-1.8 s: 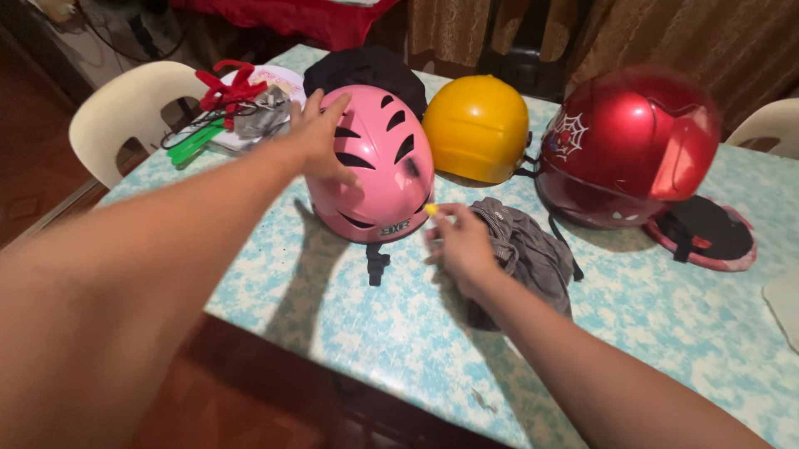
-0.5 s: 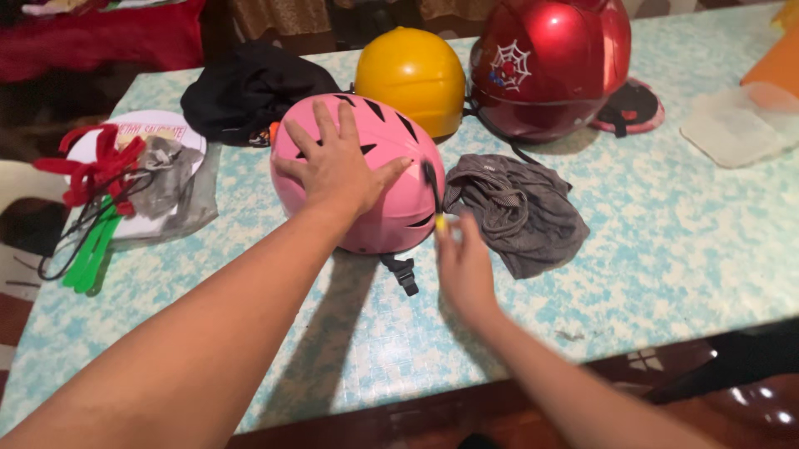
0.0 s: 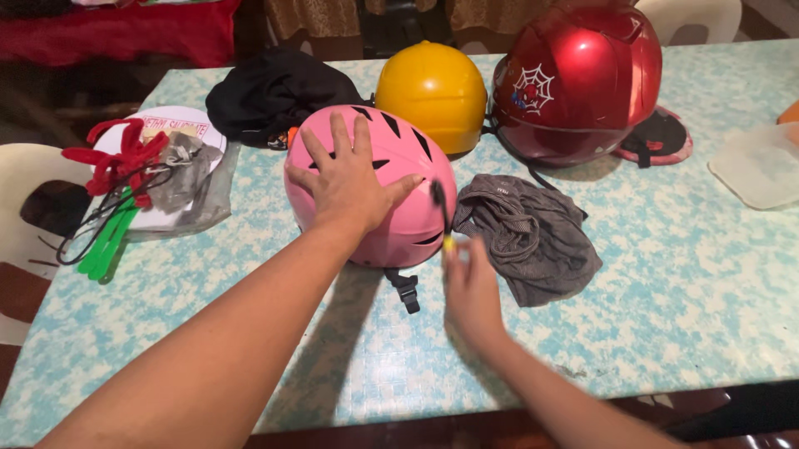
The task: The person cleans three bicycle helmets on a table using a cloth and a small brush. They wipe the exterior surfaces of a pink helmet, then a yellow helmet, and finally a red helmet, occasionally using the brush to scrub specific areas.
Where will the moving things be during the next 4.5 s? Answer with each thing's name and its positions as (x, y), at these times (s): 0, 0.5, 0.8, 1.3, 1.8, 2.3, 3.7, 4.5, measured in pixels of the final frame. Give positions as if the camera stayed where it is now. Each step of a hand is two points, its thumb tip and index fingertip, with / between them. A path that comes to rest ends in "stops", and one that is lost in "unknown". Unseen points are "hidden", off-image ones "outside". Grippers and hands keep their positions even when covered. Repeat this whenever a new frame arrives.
yellow and black brush: (449, 246) (461, 214) (470, 208) (463, 261) (463, 230) (458, 232) (463, 229) (449, 181)
left hand: (418, 188)/(357, 119) (420, 186)/(359, 118) (420, 184)/(357, 116) (420, 185)/(358, 118) (391, 154)/(362, 117) (356, 168)/(346, 133) (381, 157)/(354, 122) (405, 193)/(346, 121)
right hand: (450, 248)/(451, 252) (455, 229)/(458, 233) (463, 224)/(465, 235) (457, 250)/(456, 259) (458, 260)/(460, 259) (447, 235)/(444, 221) (463, 221)/(467, 223) (447, 182)/(456, 179)

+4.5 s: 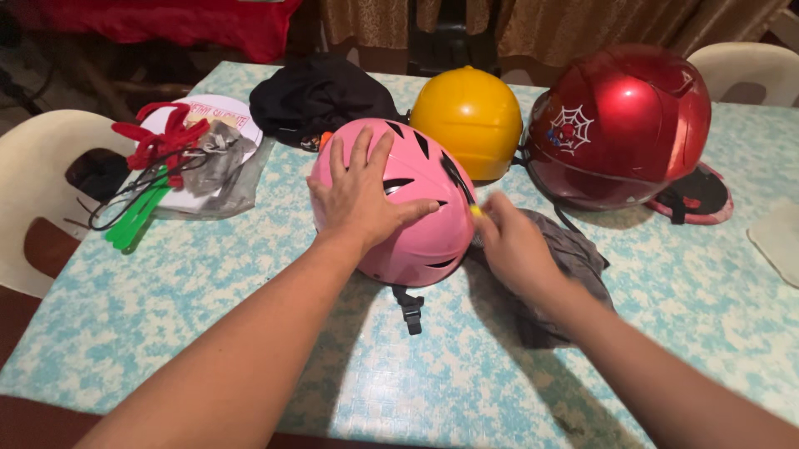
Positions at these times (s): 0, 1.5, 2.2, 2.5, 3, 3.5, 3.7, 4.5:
pink helmet: (395, 202) (372, 218) (355, 202) (369, 200) (383, 214) (399, 223) (390, 224) (391, 229)
yellow and black brush: (477, 212) (460, 219) (445, 256) (426, 257) (640, 258) (669, 271) stops
gray cloth: (566, 264) (566, 264) (566, 264) (566, 264) (566, 264) (560, 277) (541, 264) (471, 243)
left hand: (431, 216)/(383, 137) (400, 227)/(390, 152) (397, 184)/(363, 126) (396, 185)/(376, 128) (420, 200)/(395, 141) (442, 203)/(410, 148) (422, 182)/(396, 140) (415, 190)/(391, 156)
right hand: (476, 209)/(485, 207) (450, 234)/(454, 240) (430, 268)/(434, 277) (413, 273)/(418, 265) (635, 259)/(646, 257) (503, 260)/(522, 207) (505, 215)/(519, 188) (478, 187)/(483, 162)

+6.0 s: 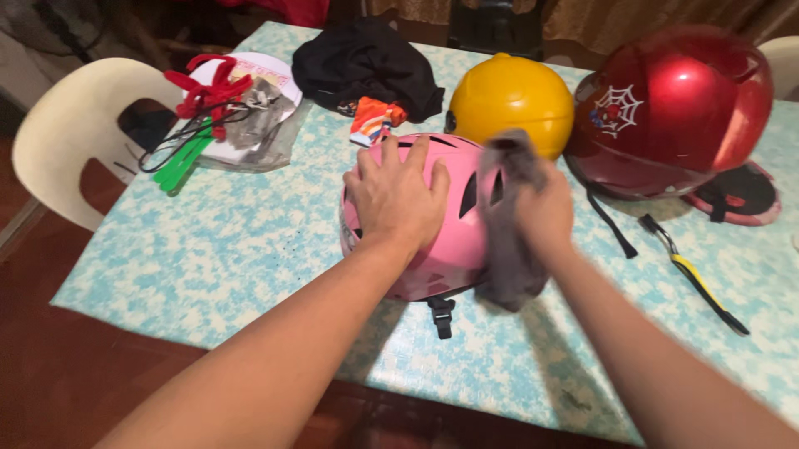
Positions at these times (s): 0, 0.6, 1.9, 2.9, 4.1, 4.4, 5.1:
pink helmet: (422, 217) (427, 207) (423, 215) (521, 218) (534, 227) (512, 224) (452, 243)
gray cloth: (509, 224) (509, 241) (506, 195) (591, 183) (625, 200) (574, 182) (518, 207)
left hand: (438, 167)/(420, 135) (438, 161)/(418, 129) (345, 194)/(375, 210) (529, 102)/(501, 135) (520, 139)/(495, 172) (497, 132)/(475, 164) (465, 112)/(446, 137)
right hand: (518, 184)/(522, 159) (525, 182)/(527, 180) (497, 152)/(511, 139) (583, 121)/(589, 82) (587, 112)/(592, 89) (561, 117)/(560, 85) (513, 128)/(512, 82)

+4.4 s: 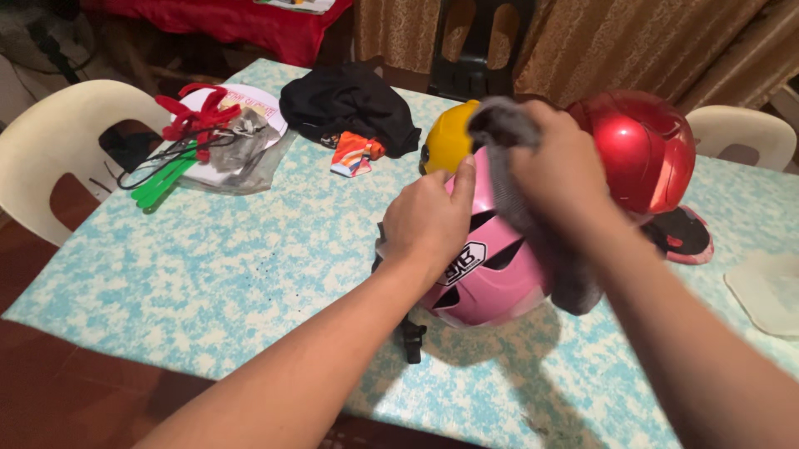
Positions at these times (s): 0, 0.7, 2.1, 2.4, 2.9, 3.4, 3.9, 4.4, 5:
pink helmet: (481, 243) (428, 261) (425, 254) (423, 258) (404, 267) (436, 262) (434, 229) (372, 209) (417, 160)
gray cloth: (531, 206) (478, 220) (507, 220) (497, 224) (495, 231) (495, 175) (520, 263) (460, 241) (523, 184)
left hand: (466, 161)/(449, 190) (440, 145)/(424, 165) (411, 140)/(400, 164) (427, 147)/(415, 173) (470, 159)/(439, 182) (434, 142)/(424, 192) (342, 155)/(363, 194) (277, 188)/(304, 198) (370, 167)/(398, 159)
right hand: (523, 153)/(521, 126) (481, 159)/(479, 121) (487, 162)/(496, 137) (487, 156)/(495, 129) (492, 161)/(506, 137) (485, 154)/(476, 116) (493, 185)/(472, 181) (481, 209)/(493, 189) (554, 115)/(551, 101)

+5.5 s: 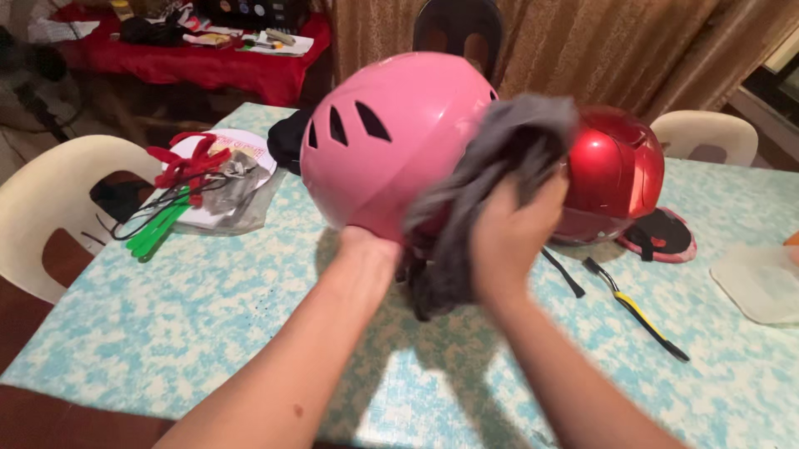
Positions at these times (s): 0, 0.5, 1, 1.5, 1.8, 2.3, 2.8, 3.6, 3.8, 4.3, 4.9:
pink helmet: (399, 152) (418, 222) (387, 257) (401, 266) (398, 270) (389, 274) (391, 277) (407, 266) (394, 269) stops
gray cloth: (481, 193) (525, 159) (476, 204) (487, 213) (449, 187) (427, 199) (423, 189) (481, 215) (456, 219) (469, 214) (465, 215)
left hand: (359, 182)/(385, 157) (304, 155)/(343, 181) (379, 173)/(378, 203) (395, 175)/(396, 207) (395, 168)/(397, 202) (382, 167)/(386, 202) (383, 175)/(380, 199) (404, 193)/(393, 218) (390, 183)/(384, 211) (388, 194)/(385, 221) (382, 185)/(379, 213)
right hand: (511, 174)/(534, 142) (491, 103)/(477, 92) (446, 146)/(437, 131) (459, 147)/(453, 136) (450, 166)/(437, 132) (435, 172)/(425, 146) (393, 174)/(419, 150) (425, 152)/(440, 144) (431, 169)/(437, 140) (426, 151)/(436, 138) (425, 151)/(434, 133)

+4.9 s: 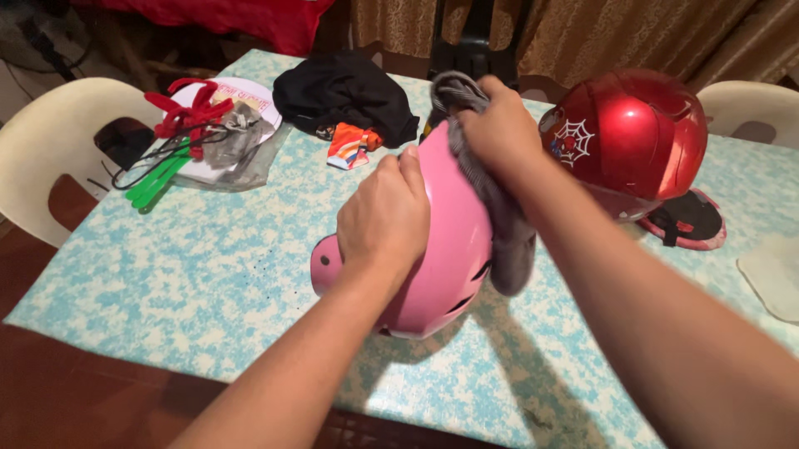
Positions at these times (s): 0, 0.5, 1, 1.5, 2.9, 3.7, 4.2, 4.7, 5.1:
pink helmet: (412, 239) (431, 236) (410, 156) (393, 144) (642, 241) (747, 280) (744, 277) (736, 279) (730, 279)
yellow and black brush: (650, 285) (650, 285) (650, 285) (650, 285) (680, 317) outside outside outside outside
gray cloth: (494, 190) (538, 181) (543, 186) (489, 165) (451, 288) stops
left hand: (411, 150)/(403, 180) (374, 132)/(383, 190) (282, 178)/(326, 151) (357, 174)/(381, 157) (711, 185)/(621, 178) outside/(738, 212) outside/(735, 218) (793, 191)/(727, 209) outside/(745, 213)
right hand: (457, 114)/(469, 93) (475, 108)/(470, 101) (550, 99)/(542, 93) (501, 148)/(522, 102) (683, 328)/(691, 320) outside outside outside outside

